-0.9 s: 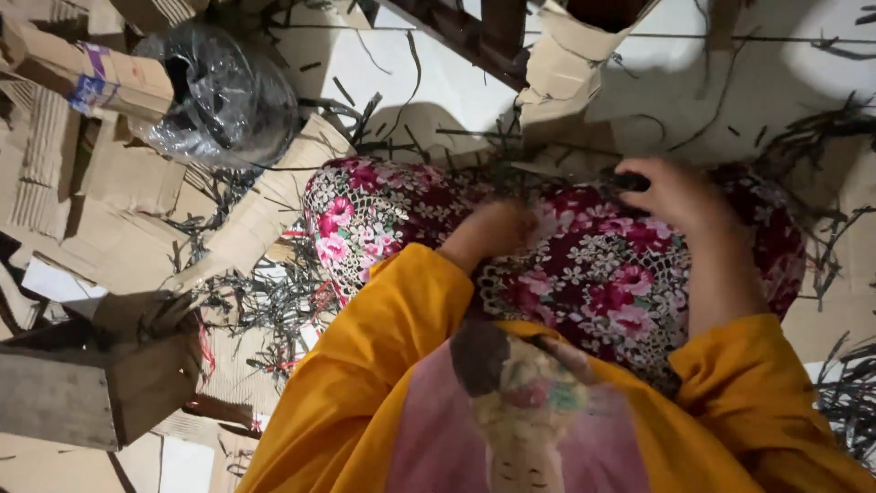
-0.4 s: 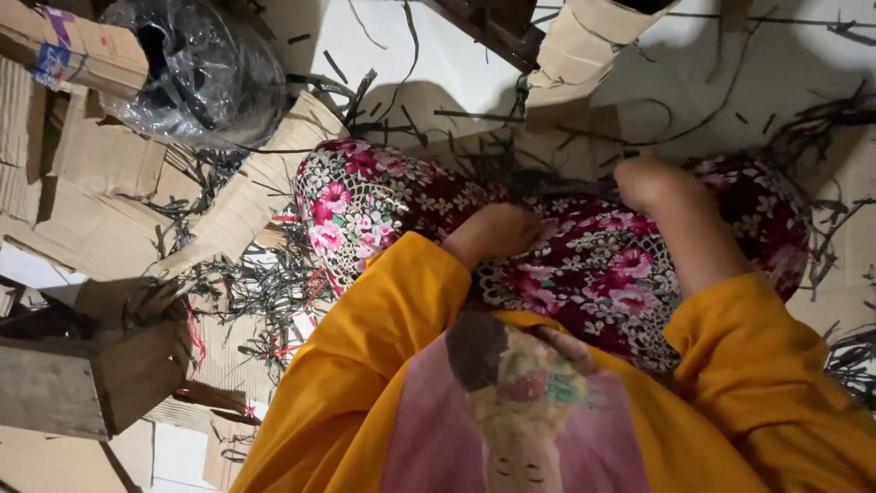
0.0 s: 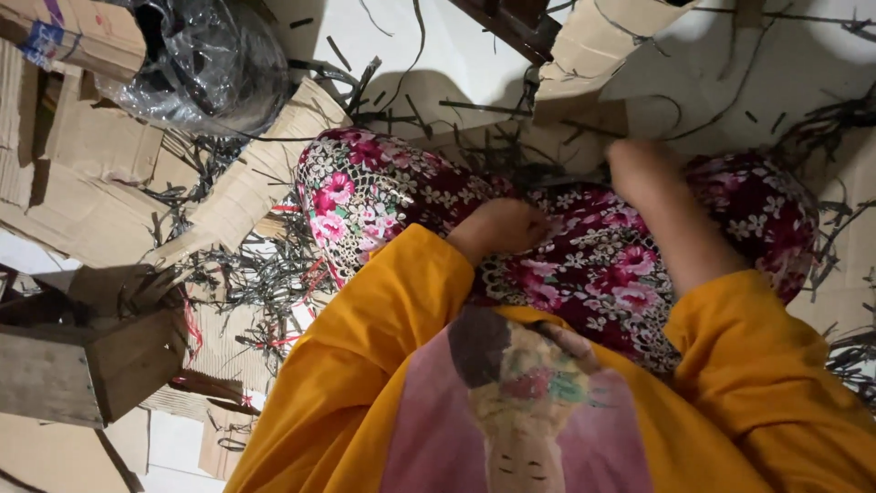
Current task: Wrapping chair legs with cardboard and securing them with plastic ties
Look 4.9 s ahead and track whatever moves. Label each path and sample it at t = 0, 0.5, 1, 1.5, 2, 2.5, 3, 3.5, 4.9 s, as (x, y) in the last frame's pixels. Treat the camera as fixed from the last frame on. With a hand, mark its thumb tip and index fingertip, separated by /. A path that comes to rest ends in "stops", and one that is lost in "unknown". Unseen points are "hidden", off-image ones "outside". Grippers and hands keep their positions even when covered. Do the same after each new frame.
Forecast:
black-handled scissors: (578, 179) hidden hidden hidden hidden hidden hidden (592, 151) (669, 262)
black plastic tie strip: hidden hidden hidden (437, 120) (411, 111) (479, 128) (541, 132) (508, 119) (464, 78)
left hand: (545, 229)/(546, 231) (547, 240)/(545, 238) (526, 235)/(541, 225) (438, 129)/(434, 115) (414, 114)/(416, 111) (466, 135)/(473, 147) (490, 151)/(486, 150) (491, 129)/(490, 123) (430, 105)/(433, 93)
right hand: (620, 170)/(620, 174) (506, 185)/(513, 155) (511, 174)/(506, 163) (441, 127)/(423, 99) (414, 98)/(434, 102) (499, 133)/(494, 138) (616, 126)/(612, 122) (625, 178)/(617, 153) (694, 293)/(735, 320)

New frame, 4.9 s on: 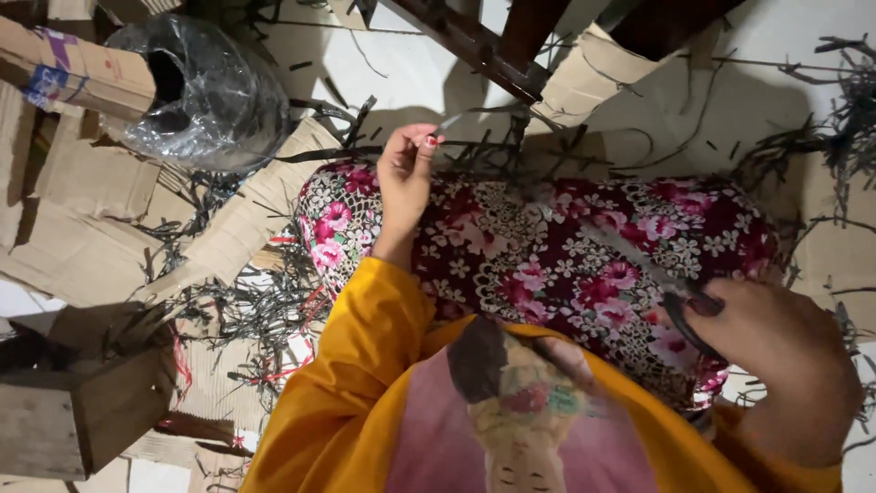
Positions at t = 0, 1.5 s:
black-handled scissors: (654, 277) (541, 196)
black plastic tie strip: (463, 118) (448, 145)
left hand: (432, 142)/(435, 131) (422, 145)/(417, 149)
right hand: (679, 303)/(717, 326) (557, 225)/(572, 216)

